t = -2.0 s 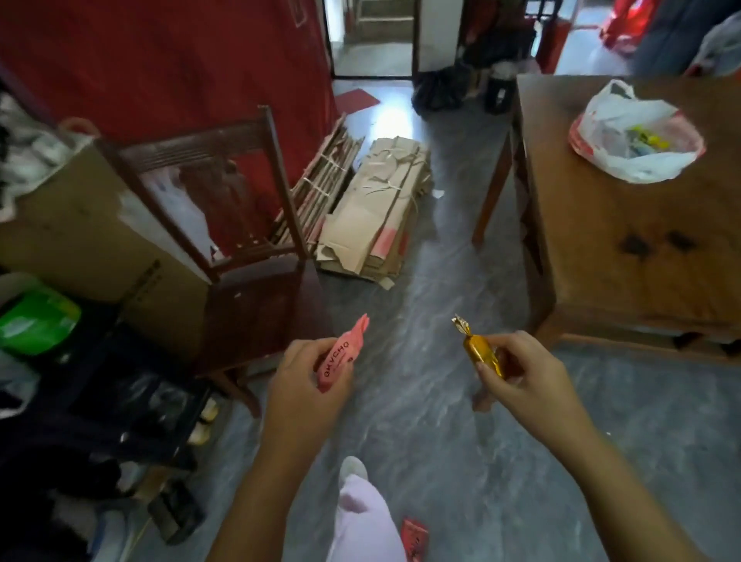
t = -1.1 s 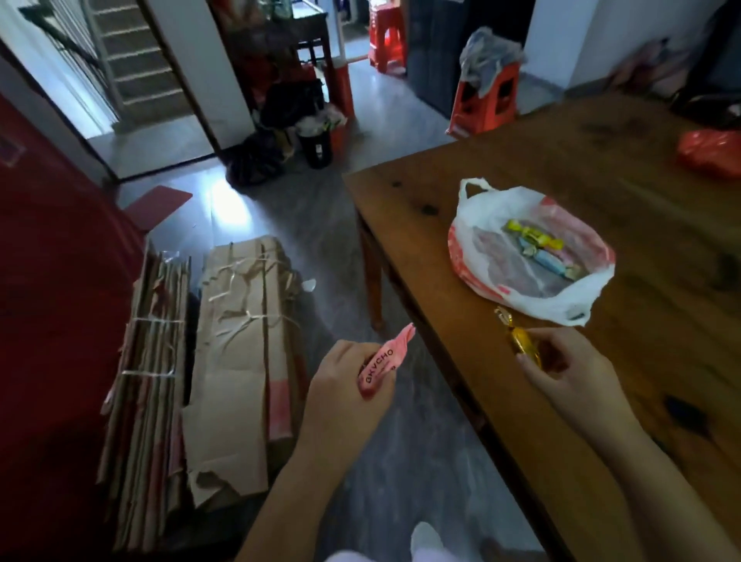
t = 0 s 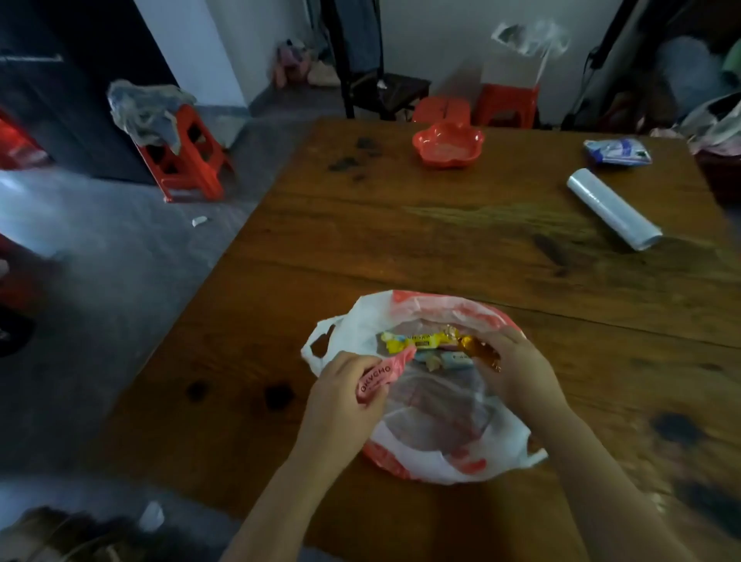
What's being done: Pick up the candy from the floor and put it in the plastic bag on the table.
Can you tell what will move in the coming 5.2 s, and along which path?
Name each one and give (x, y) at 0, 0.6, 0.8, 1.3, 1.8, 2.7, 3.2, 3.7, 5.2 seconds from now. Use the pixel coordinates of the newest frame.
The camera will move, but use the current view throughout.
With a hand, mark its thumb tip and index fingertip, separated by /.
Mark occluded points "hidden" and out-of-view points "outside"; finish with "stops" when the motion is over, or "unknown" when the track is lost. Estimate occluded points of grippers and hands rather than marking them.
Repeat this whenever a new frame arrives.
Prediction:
pink wrapped candy: (383, 374) (415, 365) (412, 369) (407, 379) (407, 379) hidden hidden hidden hidden
left hand: (392, 381)/(385, 353) (418, 364)/(417, 342) (422, 360)/(418, 334) (397, 401)/(402, 382) outside unknown
right hand: (473, 352)/(469, 324) (479, 362)/(479, 343) (485, 375)/(487, 359) (481, 456)/(492, 423) outside unknown

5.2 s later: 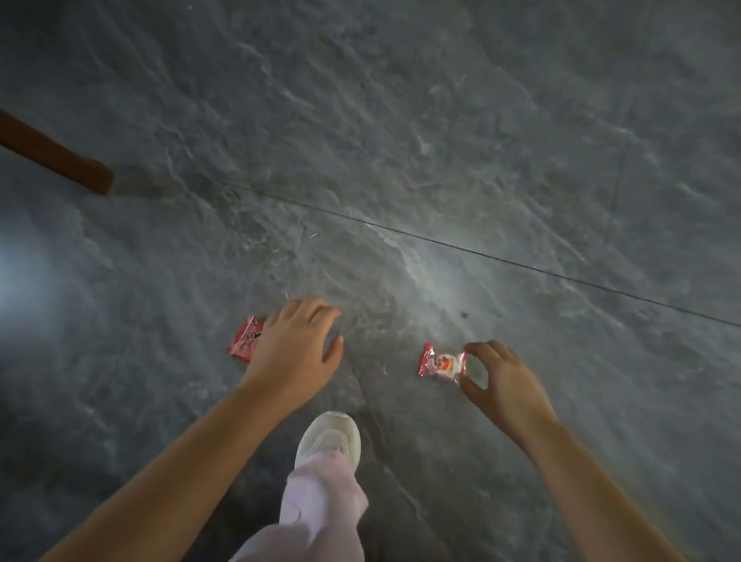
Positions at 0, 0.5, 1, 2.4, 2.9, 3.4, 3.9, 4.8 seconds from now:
red snack packet with black lettering: (249, 340) (249, 340) (259, 340) (297, 361) (299, 327) (340, 332) hidden hidden
small red and white candy packet: (443, 364) (439, 363) (400, 320) (369, 327) (444, 314) hidden hidden hidden
left hand: (336, 342)/(329, 323) (345, 357)/(341, 345) (287, 362)/(281, 350) (304, 371)/(275, 338) (313, 339)/(289, 294) unknown
right hand: (456, 374)/(462, 347) (438, 392)/(433, 355) (392, 332)/(392, 313) (359, 334)/(361, 320) (433, 318)/(444, 302) unknown

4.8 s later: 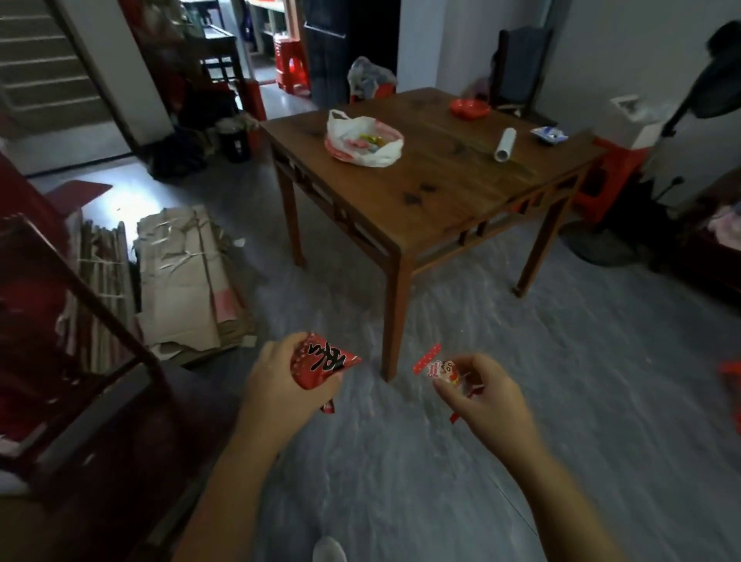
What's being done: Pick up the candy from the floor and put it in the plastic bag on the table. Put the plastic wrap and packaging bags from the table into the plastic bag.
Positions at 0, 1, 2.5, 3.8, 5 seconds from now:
red snack packet with black lettering: (318, 364) (303, 154) (358, 142) (360, 135) (360, 135)
small red and white candy packet: (446, 373) (379, 166) (371, 147) stops
left hand: (338, 374)/(311, 330) (314, 154)/(298, 135) (357, 142)/(364, 131) (344, 136)/(354, 129) (506, 255)/(519, 264)
right hand: (433, 379)/(444, 369) (373, 158)/(379, 152) (375, 132)/(382, 129) (344, 155)/(354, 148) (489, 312)/(509, 325)

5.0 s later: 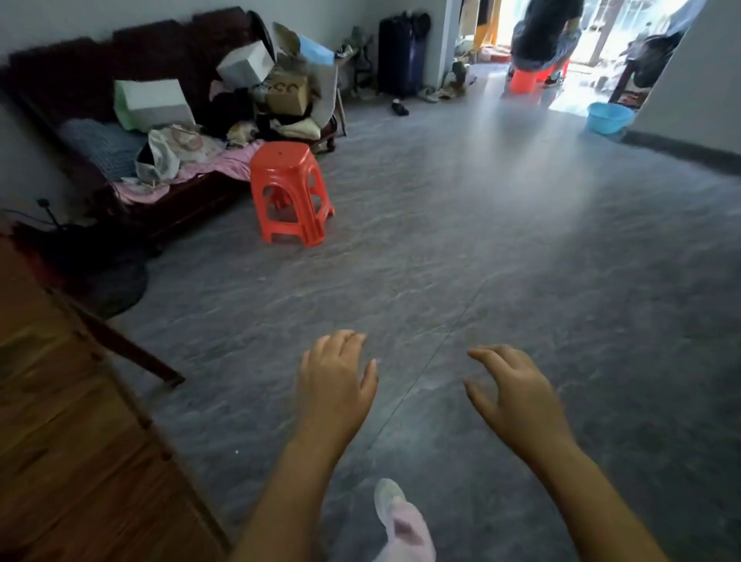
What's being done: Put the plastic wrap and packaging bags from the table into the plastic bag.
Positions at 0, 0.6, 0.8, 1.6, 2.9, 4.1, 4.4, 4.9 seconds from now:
roll of plastic wrap: outside outside outside outside outside (100, 387) (291, 393) outside
blue and white snack bag: outside outside outside outside outside (30, 363) (165, 399) outside
left hand: (373, 360)/(362, 347) (289, 220)/(281, 224) (254, 198)/(244, 205) outside outside (134, 354)/(119, 379) (297, 359)/(311, 381) (378, 548)/outside
right hand: (468, 381)/(470, 359) (347, 226)/(343, 212) (308, 203)/(299, 192) (45, 239)/(32, 237) outside (49, 347)/outside (177, 379)/(144, 422) outside

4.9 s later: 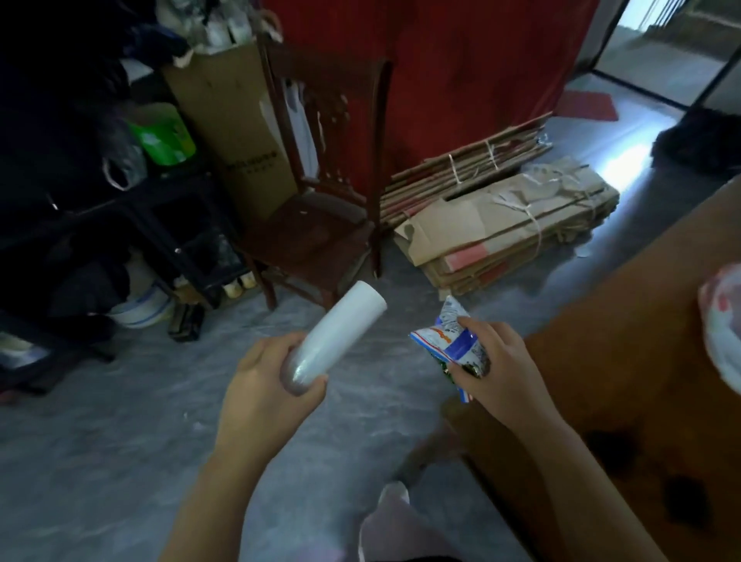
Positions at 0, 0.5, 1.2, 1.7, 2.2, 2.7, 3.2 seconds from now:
roll of plastic wrap: (335, 336) (400, 195) (596, 155) outside outside outside outside
blue and white snack bag: (455, 344) (470, 241) (638, 202) outside outside outside outside
left hand: (320, 380)/(306, 336) (384, 225)/(382, 197) (561, 179)/(581, 158) outside outside outside outside
right hand: (454, 367)/(459, 319) (462, 267)/(480, 237) (613, 224)/(659, 211) outside outside outside outside

